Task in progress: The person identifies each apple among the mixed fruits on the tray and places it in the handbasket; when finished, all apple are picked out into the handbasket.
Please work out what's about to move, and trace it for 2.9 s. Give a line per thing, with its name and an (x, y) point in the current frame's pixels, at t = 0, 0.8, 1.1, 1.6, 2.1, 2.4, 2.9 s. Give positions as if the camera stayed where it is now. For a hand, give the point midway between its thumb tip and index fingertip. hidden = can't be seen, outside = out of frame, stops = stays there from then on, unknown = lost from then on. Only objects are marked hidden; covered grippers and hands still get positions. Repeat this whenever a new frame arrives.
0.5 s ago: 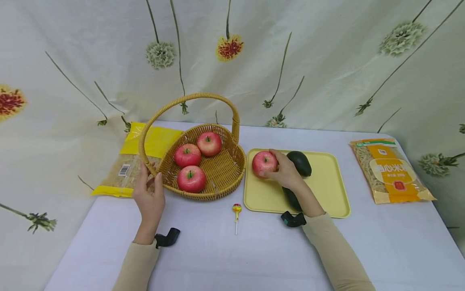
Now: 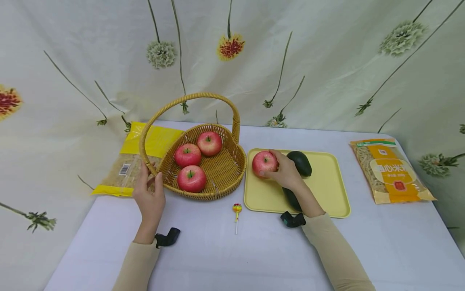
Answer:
red apple: (264, 164) (270, 152) (261, 150) (231, 154) (215, 159) (215, 162) (214, 163)
right hand: (257, 161) (261, 149) (253, 147) (221, 152) (206, 155) (206, 157) (206, 160)

